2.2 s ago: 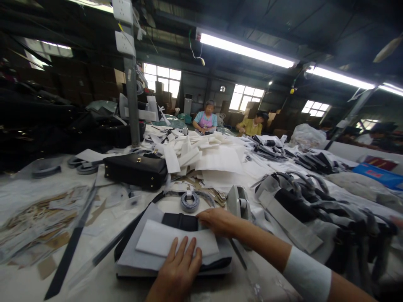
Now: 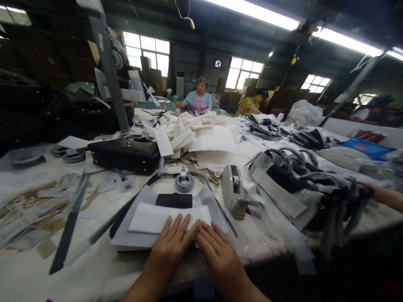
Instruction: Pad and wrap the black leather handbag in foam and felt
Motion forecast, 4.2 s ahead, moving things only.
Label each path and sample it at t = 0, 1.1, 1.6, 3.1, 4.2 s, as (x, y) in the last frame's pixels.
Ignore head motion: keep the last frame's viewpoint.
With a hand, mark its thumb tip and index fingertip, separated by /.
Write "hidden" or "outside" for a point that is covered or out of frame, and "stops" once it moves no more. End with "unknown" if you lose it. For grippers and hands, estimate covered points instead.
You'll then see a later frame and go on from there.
translucent plastic wrapping strip: (201, 233) (207, 259) (206, 252) (206, 242) (207, 264)
left hand: (186, 239)/(198, 222) (184, 238)/(199, 225) (186, 240)/(200, 226) (188, 253)/(204, 233) (187, 244)/(203, 233)
right hand: (207, 246)/(194, 233) (217, 301)/(203, 288) (220, 271)/(206, 264) (218, 253)/(208, 253) outside

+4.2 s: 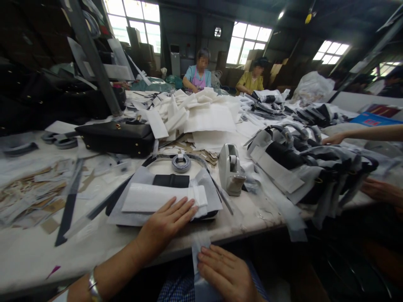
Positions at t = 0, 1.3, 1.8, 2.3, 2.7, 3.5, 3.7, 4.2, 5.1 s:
translucent plastic wrapping strip: (200, 235) (196, 198) (197, 197) (199, 196) (199, 198) stops
piece of clear tape: hidden hidden hidden hidden (238, 166) (242, 177) (241, 184) (235, 196) (192, 194)
left hand: (183, 219)/(197, 209) (182, 212)/(191, 208) (183, 213)/(194, 206) (182, 212)/(195, 208) (180, 212)/(196, 207) (182, 213)/(196, 207) (183, 214)/(196, 207) (184, 215)/(196, 207) (187, 212)/(194, 207)
right hand: (210, 277)/(200, 270) (192, 195)/(193, 197) (194, 193)/(198, 185) (203, 180)/(204, 180) (239, 164)/(237, 175) (246, 174)/(241, 181) (241, 182)/(239, 189) (240, 199)/(231, 203) (195, 194)/(195, 192)

